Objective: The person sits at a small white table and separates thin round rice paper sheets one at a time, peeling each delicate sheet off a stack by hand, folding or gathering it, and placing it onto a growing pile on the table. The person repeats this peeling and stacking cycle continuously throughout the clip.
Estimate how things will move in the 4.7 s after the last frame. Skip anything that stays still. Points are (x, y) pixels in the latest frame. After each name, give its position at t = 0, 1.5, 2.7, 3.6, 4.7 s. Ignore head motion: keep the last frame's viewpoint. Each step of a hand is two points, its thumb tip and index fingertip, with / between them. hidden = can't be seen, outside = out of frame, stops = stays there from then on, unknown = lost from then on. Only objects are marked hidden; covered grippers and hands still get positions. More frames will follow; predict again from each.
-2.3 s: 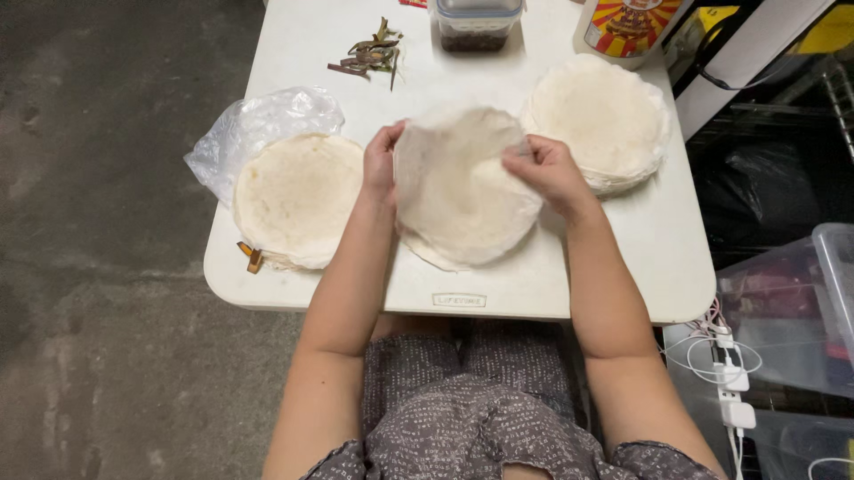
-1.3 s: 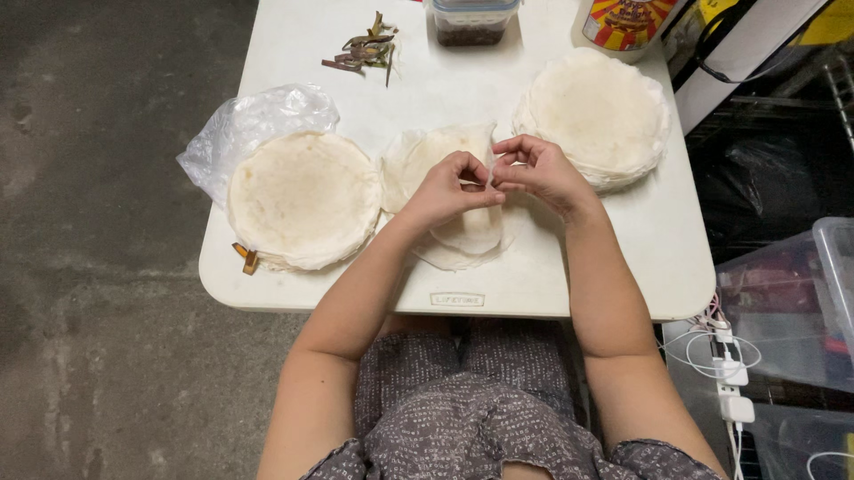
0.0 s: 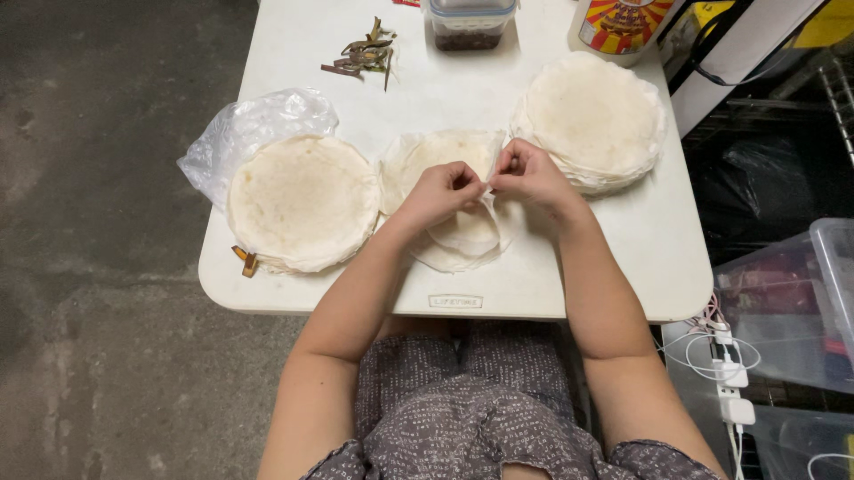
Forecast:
thin round rice paper sheet: (467, 221) (479, 191) (569, 135) (468, 190) (470, 196)
thin round rice paper sheet: (464, 221) (476, 191) (569, 135) (464, 190) (466, 196)
left hand: (481, 186)/(477, 189) (474, 166)/(462, 145) outside/(494, 469) (447, 168)/(439, 174) (464, 175)/(454, 144)
right hand: (492, 181)/(503, 168) (506, 148)/(515, 159) (599, 126)/(601, 128) (466, 169)/(473, 172) (475, 164)/(490, 165)

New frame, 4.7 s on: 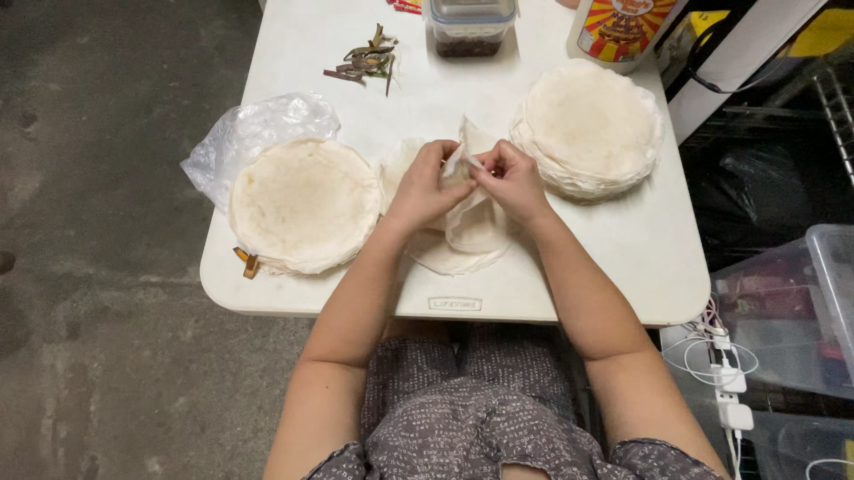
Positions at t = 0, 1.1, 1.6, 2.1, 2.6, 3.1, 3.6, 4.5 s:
left hand: (464, 179)/(454, 148) (458, 171)/(458, 154) (462, 162)/(450, 162) (450, 149)/(433, 161) (448, 155)/(442, 155) (464, 167)/(455, 165) (459, 168)/(459, 163) (465, 173)/(453, 173)
right hand: (475, 169)/(490, 170) (472, 173)/(484, 168) (464, 166)/(459, 147) (478, 155)/(479, 156) (465, 165)/(471, 164) (477, 165)/(482, 161) (477, 161)/(481, 152) (481, 155)/(488, 156)

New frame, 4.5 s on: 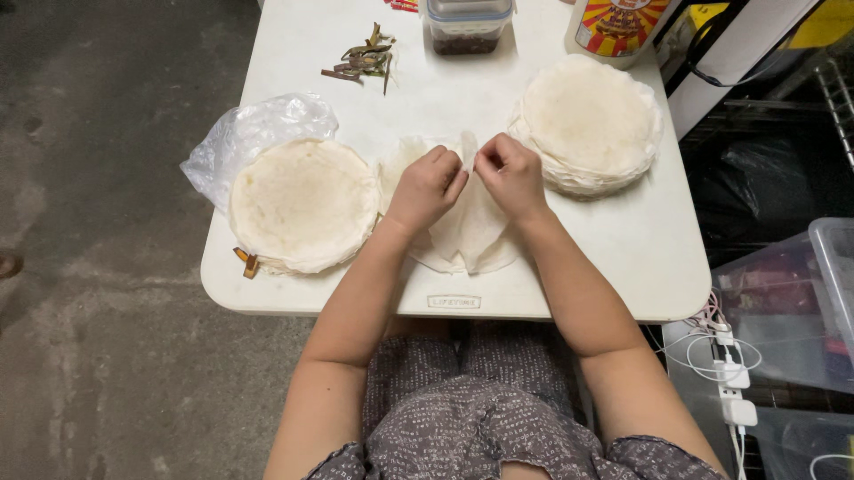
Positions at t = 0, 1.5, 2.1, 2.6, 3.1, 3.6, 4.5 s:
left hand: (464, 171)/(452, 171) (459, 164)/(450, 149) (442, 140)/(438, 142) (462, 156)/(456, 153) (447, 150)/(440, 152) (469, 169)/(451, 167) (457, 151)/(450, 155)
right hand: (480, 153)/(487, 154) (469, 162)/(480, 161) (476, 151)/(491, 158) (467, 155)/(477, 147) (473, 157)/(481, 157) (465, 169)/(483, 171) (461, 169)/(473, 167)

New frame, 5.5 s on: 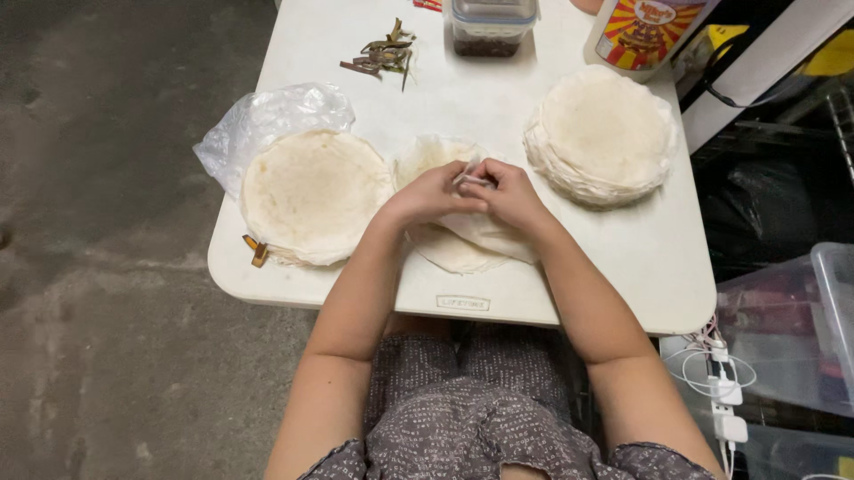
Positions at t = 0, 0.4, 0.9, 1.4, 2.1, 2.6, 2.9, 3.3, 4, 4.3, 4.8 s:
thin round rice paper sheet: (486, 224) (474, 214) (479, 221) (479, 221) (476, 217) (474, 213) (474, 207) (474, 214) (478, 202) (480, 202) (480, 184)
thin round rice paper sheet: (482, 224) (469, 214) (474, 221) (474, 221) (471, 217) (469, 212) (468, 207) (469, 213) (472, 202) (474, 202) (473, 186)
left hand: (478, 201)/(472, 169) (448, 177)/(437, 178) (463, 184)/(446, 184) (455, 195)/(452, 189) (462, 179)/(452, 164) (455, 177)/(453, 171) (452, 172)/(449, 164) (468, 178)/(460, 174) (467, 169)/(450, 154) (471, 163)/(465, 161) (447, 143)/(441, 154)
right hand: (466, 186)/(474, 184) (476, 177)/(488, 178) (470, 182)/(485, 182) (465, 187)/(474, 177) (472, 181)/(486, 181) (475, 178)/(492, 182) (480, 175)/(493, 178) (471, 183)/(486, 179) (483, 171)/(499, 166) (485, 166)/(495, 154) (498, 149)/(509, 160)

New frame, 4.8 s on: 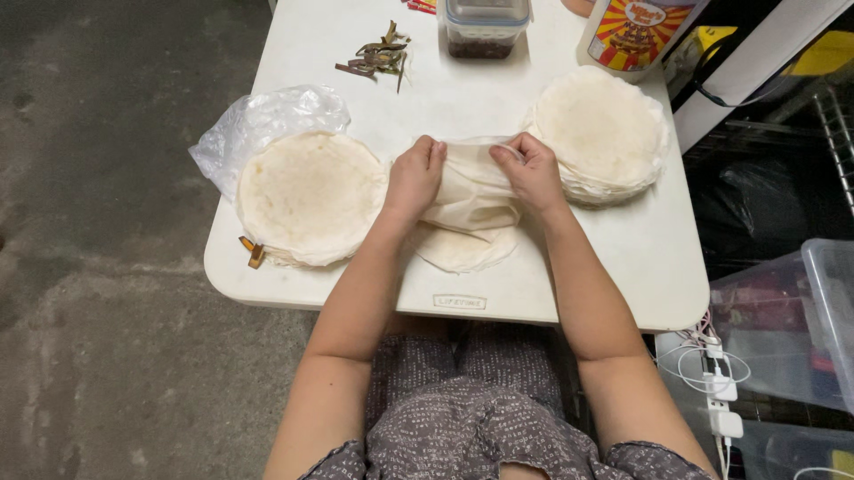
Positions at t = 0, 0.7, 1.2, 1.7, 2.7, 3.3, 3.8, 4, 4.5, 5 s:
thin round rice paper sheet: (475, 184) (473, 194) (470, 190) (472, 178) (475, 171) (471, 194) (472, 201) stops
thin round rice paper sheet: (468, 187) (468, 196) (464, 193) (465, 181) (468, 174) (465, 194) (467, 202) stops
left hand: (442, 144)/(437, 155) (462, 159)/(462, 146) (460, 149)/(455, 161) (449, 139)/(441, 155) (442, 135)/(442, 146) (461, 144)/(451, 157) (484, 172)/(457, 175) (471, 164)/(455, 164) (476, 167)/(470, 150) (468, 152)/(461, 156)
right hand: (493, 150)/(504, 161) (475, 165)/(485, 157) (473, 160)/(489, 158) (486, 151)/(493, 153) (502, 140)/(509, 152) (476, 175)/(494, 158) (487, 174)/(496, 176) (495, 156)/(501, 166) (473, 169)/(497, 160) (468, 176)/(491, 172)

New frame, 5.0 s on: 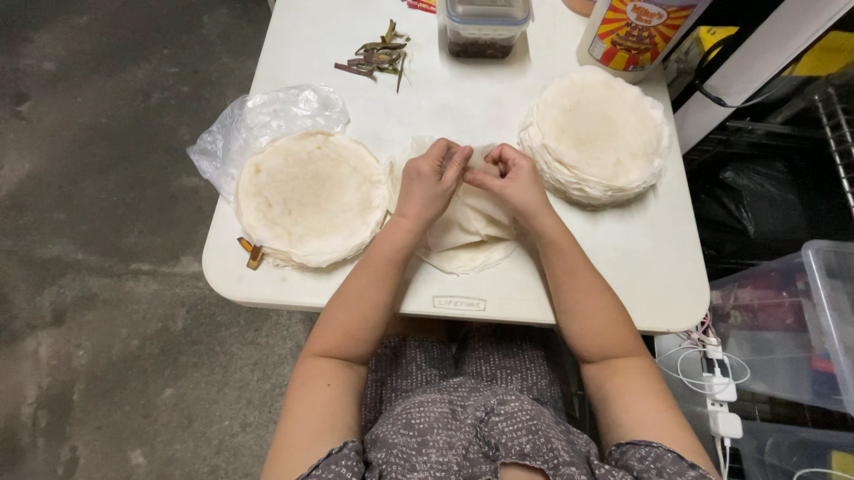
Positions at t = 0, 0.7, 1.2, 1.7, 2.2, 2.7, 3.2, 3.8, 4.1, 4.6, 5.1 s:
thin round rice paper sheet: (472, 204) (476, 187) (477, 195) (527, 165) (565, 161) (600, 108) (590, 131) (599, 130) (599, 130) hidden hidden
thin round rice paper sheet: (467, 205) (468, 190) (469, 198) (446, 159) (419, 169) (423, 165) (426, 169) (441, 236) (441, 227) (592, 149) (597, 141)
left hand: (468, 152)/(461, 156) (463, 155)/(449, 147) (471, 153)/(462, 163) (398, 113)/(404, 134) (376, 108)/(389, 127) (397, 110)/(402, 119) (410, 136)/(422, 110) (447, 221)/(473, 202) (444, 201)/(462, 171) (425, 138)/(428, 117) (432, 143)/(439, 131)
right hand: (467, 176)/(491, 172) (490, 154)/(511, 158) (485, 155)/(489, 162) (584, 113)/(582, 130) (570, 111)/(571, 117) (656, 60)/(669, 66) (645, 115)/(673, 97) (476, 246)/(452, 191) (470, 229)/(472, 215) (633, 99)/(647, 91) (632, 72)/(636, 63)

